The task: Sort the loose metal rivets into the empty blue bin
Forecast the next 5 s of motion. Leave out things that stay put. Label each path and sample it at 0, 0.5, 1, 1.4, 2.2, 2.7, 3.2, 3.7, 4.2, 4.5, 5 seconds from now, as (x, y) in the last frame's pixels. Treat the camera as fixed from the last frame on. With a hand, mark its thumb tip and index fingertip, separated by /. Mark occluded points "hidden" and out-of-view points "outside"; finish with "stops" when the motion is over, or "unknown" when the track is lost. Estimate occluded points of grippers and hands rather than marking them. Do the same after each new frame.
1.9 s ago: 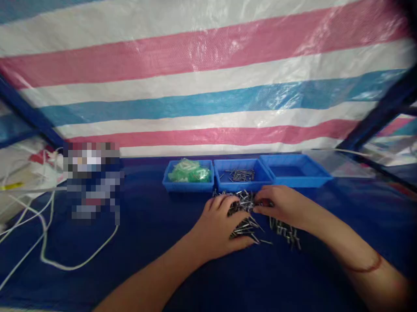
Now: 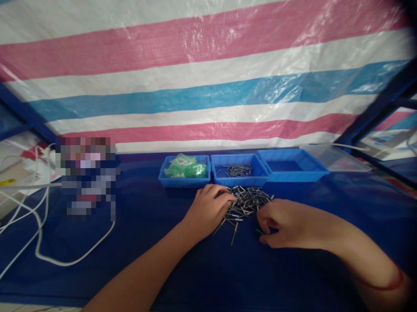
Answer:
left hand: (230, 204)/(237, 202) (240, 202)/(239, 194) (230, 194)/(233, 194) (230, 194)/(232, 192) (224, 193)/(228, 184) (217, 186)/(222, 184) (249, 234)/(251, 208) (235, 204)/(240, 195) (232, 200)/(237, 201) (228, 194)/(234, 194) (223, 190)/(231, 182)
right hand: (266, 237)/(272, 238) (243, 202)/(242, 209) (234, 198)/(229, 207) (240, 197)/(241, 198) (265, 160)/(262, 157) (264, 178)/(267, 175) (270, 202)/(271, 205) (265, 195)/(265, 200) (238, 202)/(240, 204) (238, 197)/(240, 198) (240, 178)/(244, 185)

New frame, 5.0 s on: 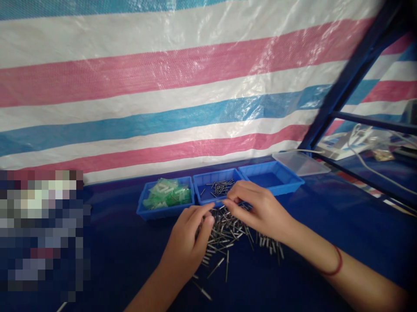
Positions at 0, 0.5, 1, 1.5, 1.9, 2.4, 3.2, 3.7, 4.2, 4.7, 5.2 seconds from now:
metal rivet: hidden hidden hidden hidden hidden (236, 218) (221, 219) hidden hidden hidden hidden
left hand: (210, 219)/(217, 208) (212, 223)/(217, 220) (218, 230)/(224, 226) (219, 231)/(225, 231) (221, 236)/(226, 238) (228, 236)/(226, 221) (213, 222)/(220, 221) (213, 221)/(213, 207) (213, 224)/(216, 210) (223, 231)/(222, 218) (212, 222)/(216, 221)
right hand: (226, 204)/(230, 210) (252, 221)/(254, 227) (253, 224)/(252, 231) (255, 222)/(253, 224) (260, 234)/(256, 235) (243, 224)/(251, 229) (224, 231)/(230, 229) (234, 192)/(235, 189) (251, 214)/(249, 217) (235, 222)/(236, 226) (226, 222)/(230, 223)

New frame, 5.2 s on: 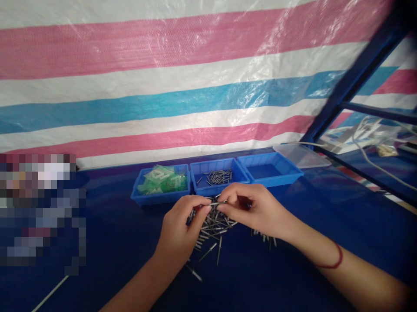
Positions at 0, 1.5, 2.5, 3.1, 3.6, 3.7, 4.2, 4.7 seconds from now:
metal rivet: hidden hidden (216, 208) (211, 180) hidden hidden hidden hidden
left hand: (205, 209)/(210, 207) (212, 212)/(217, 208) (210, 210)/(214, 207) (208, 208)/(210, 193) (210, 213)/(218, 211) (211, 214)/(218, 213) (212, 216)/(219, 216) (219, 222)/(223, 212)
right hand: (219, 208)/(223, 210) (249, 205)/(249, 211) (221, 216)/(222, 214) (216, 186)/(211, 180) (250, 209)/(245, 215) (248, 210)/(244, 217) (246, 212)/(248, 218) (231, 215)/(230, 221)

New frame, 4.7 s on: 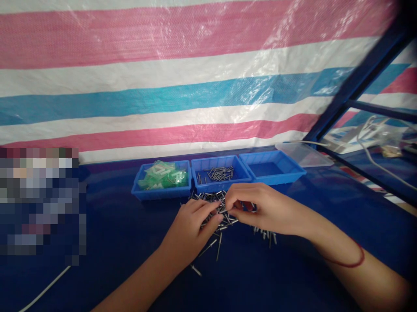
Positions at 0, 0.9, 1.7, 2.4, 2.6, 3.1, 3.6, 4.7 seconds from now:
metal rivet: (225, 208) (212, 200) hidden hidden hidden hidden hidden hidden
metal rivet: hidden hidden hidden hidden hidden (228, 206) (221, 203) (212, 202)
left hand: (220, 218)/(224, 208) (209, 205)/(210, 207) (208, 209)/(213, 210) (209, 210)/(216, 212) (211, 212)/(216, 213) (214, 214)/(217, 216) (213, 213)/(214, 215) (209, 206)/(210, 207)
right hand: (232, 211)/(231, 217) (219, 203)/(211, 205) (243, 206)/(236, 213) (238, 209)/(236, 216) (237, 211)/(236, 217) (234, 209)/(237, 214) (226, 206)/(227, 214) (219, 207)/(211, 208)

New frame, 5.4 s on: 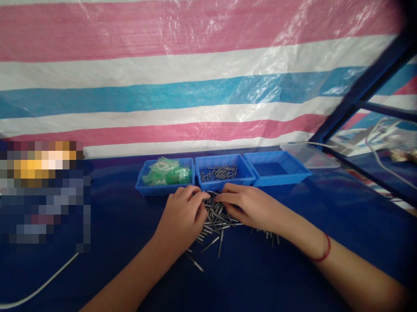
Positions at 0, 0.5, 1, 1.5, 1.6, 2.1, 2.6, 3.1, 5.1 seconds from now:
left hand: (202, 204)/(210, 198) (204, 217)/(205, 204) (215, 234)/(223, 222) (217, 226)/(217, 221) (217, 222)/(217, 216) (218, 209)/(221, 212) (215, 206)/(218, 206) (196, 193)/(198, 187) (204, 259)/(206, 217)
right hand: (229, 205)/(218, 207) (232, 207)/(230, 212) (234, 215)/(231, 226) (226, 218)/(229, 220) (226, 216)/(227, 218) (224, 206)/(222, 203) (223, 203)/(220, 202) (227, 179)/(225, 171) (261, 258)/(243, 254)

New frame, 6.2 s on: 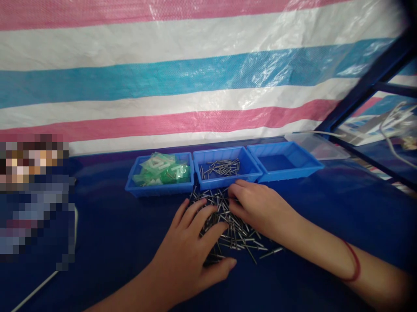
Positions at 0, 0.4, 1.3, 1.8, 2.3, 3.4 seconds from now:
pile of metal rivets: (229, 225) (236, 225) (245, 256) stops
metal rivet: hidden hidden (225, 198) (216, 217) (214, 218) hidden
left hand: (230, 259)/(229, 227) (221, 239)/(225, 223) (221, 237)/(222, 219) (213, 222)/(211, 221) (206, 220)/(206, 211) (226, 272)/(222, 214)
right hand: (232, 199)/(234, 201) (244, 196)/(237, 196) (233, 205)/(222, 200) (218, 216)/(208, 217) (217, 229)/(214, 222) (266, 232)/(249, 194)

